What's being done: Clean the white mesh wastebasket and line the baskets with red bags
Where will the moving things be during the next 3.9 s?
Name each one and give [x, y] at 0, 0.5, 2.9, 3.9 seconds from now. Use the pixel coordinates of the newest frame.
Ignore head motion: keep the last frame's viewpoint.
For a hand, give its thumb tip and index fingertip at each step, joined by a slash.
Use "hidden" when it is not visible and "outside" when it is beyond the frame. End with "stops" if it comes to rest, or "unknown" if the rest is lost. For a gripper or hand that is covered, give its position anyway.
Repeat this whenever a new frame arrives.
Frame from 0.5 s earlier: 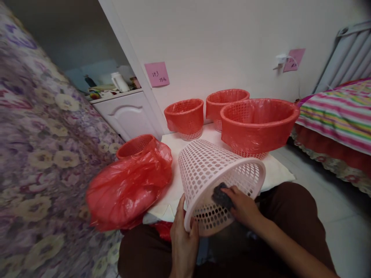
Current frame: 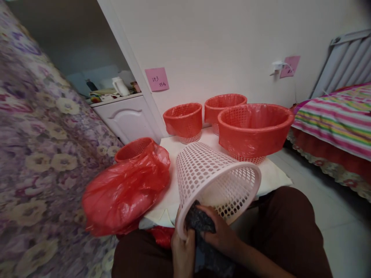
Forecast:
dark gray cleaning cloth: [201, 228] [224, 199] [213, 231] [209, 222]
right hand: [206, 235]/[197, 207] [235, 211]/[226, 190] [215, 222]/[206, 200] [225, 236]/[207, 211]

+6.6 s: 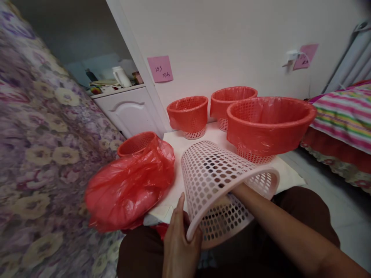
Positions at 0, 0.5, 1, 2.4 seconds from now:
white mesh wastebasket: [223, 187] [223, 184] [225, 181] [223, 178]
dark gray cleaning cloth: [211, 167] [213, 192] [217, 229] [228, 217]
left hand: [191, 225]/[182, 196] [199, 226]/[189, 196] [199, 226]/[188, 197] [209, 220]/[204, 211]

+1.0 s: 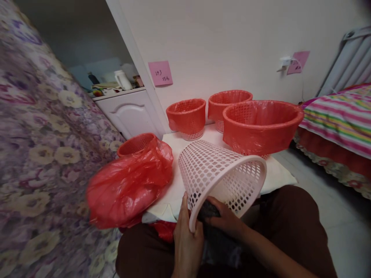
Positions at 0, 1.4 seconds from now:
dark gray cleaning cloth: [212, 224] [222, 213]
left hand: [195, 220]/[185, 194] [205, 216]/[200, 208]
right hand: [209, 222]/[201, 198] [230, 220]/[218, 198]

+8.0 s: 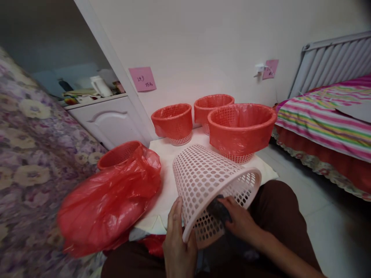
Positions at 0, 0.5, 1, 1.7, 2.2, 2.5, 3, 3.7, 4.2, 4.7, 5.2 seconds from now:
white mesh wastebasket: [212, 189] [212, 193] [204, 190] [204, 190] [200, 183] [205, 192] [197, 185] [205, 187] [211, 191] [206, 185] [214, 179]
dark gray cleaning cloth: [220, 215] [282, 200] [246, 187] [250, 193] [230, 205] [244, 196] [233, 203] [239, 204] [249, 193] [241, 203] [229, 213]
left hand: [185, 226]/[179, 201] [179, 217]/[175, 195] [180, 215]/[184, 195] [176, 218]/[182, 197] [185, 215]/[198, 191] [179, 227]/[183, 203] [188, 219]/[198, 194] [185, 226]/[196, 197] [186, 222]/[185, 202] [189, 221]/[197, 196] [189, 222]/[199, 198]
right hand: [231, 222]/[217, 200] [275, 197]/[271, 170] [234, 188]/[231, 152] [244, 182]/[246, 159] [232, 198]/[224, 175] [243, 187]/[243, 163] [232, 195]/[226, 171] [235, 196]/[229, 173] [246, 181]/[247, 159] [238, 195]/[234, 172] [232, 206]/[222, 183]

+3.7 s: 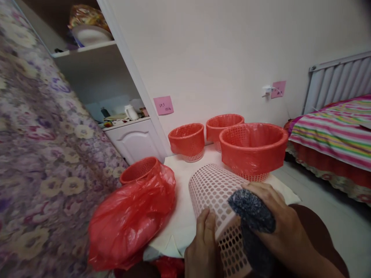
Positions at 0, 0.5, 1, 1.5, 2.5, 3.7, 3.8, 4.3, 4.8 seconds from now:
white mesh wastebasket: [220, 205] [227, 210] [222, 203] [229, 198] [224, 211] [194, 170] [192, 166] [195, 170] [200, 197]
dark gray cleaning cloth: [255, 224] [265, 213] [257, 223] [245, 231] [270, 232] [279, 227] [277, 223] [275, 221] [291, 228]
left hand: [203, 244]/[213, 215] [203, 241]/[202, 220] [207, 240]/[213, 214] [207, 240]/[216, 216] [198, 233]/[198, 212] [169, 185]/[165, 177] [169, 178]/[166, 174] [166, 179]/[165, 171] [167, 196]/[163, 186]
right hand: [251, 215]/[243, 192] [261, 201]/[260, 178] [254, 214]/[248, 191] [248, 226]/[237, 201] [252, 231]/[251, 198] [271, 212]/[266, 207] [271, 211]/[266, 208] [268, 211]/[264, 209] [278, 214]/[276, 206]

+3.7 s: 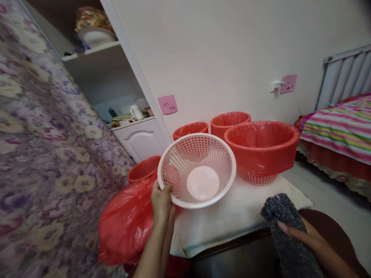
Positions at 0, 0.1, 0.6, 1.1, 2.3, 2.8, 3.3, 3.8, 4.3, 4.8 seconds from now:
white mesh wastebasket: [198, 171] [196, 167] [198, 171] [204, 200] [197, 198] [201, 200] [205, 202] [210, 204] stops
dark gray cleaning cloth: [288, 234] [286, 229] [283, 226] [301, 234] [282, 191] [282, 193] [279, 190] [289, 198] stops
crumpled red plastic bag: [177, 267] [177, 267] [177, 267] [177, 267] [177, 267] [177, 267] [177, 267] [177, 267] [181, 268] [165, 270]
left hand: [173, 185]/[169, 178] [173, 178]/[169, 174] [170, 180]/[168, 171] [171, 197]/[167, 187] [167, 204]/[164, 188] unknown
right hand: [280, 217]/[274, 212] [279, 217]/[274, 213] [276, 215]/[271, 212] [287, 218]/[284, 209] [299, 195]/[283, 186] [301, 197]/[283, 184] [298, 201]/[280, 179] [293, 227]/[284, 214] outside/[251, 277] outside

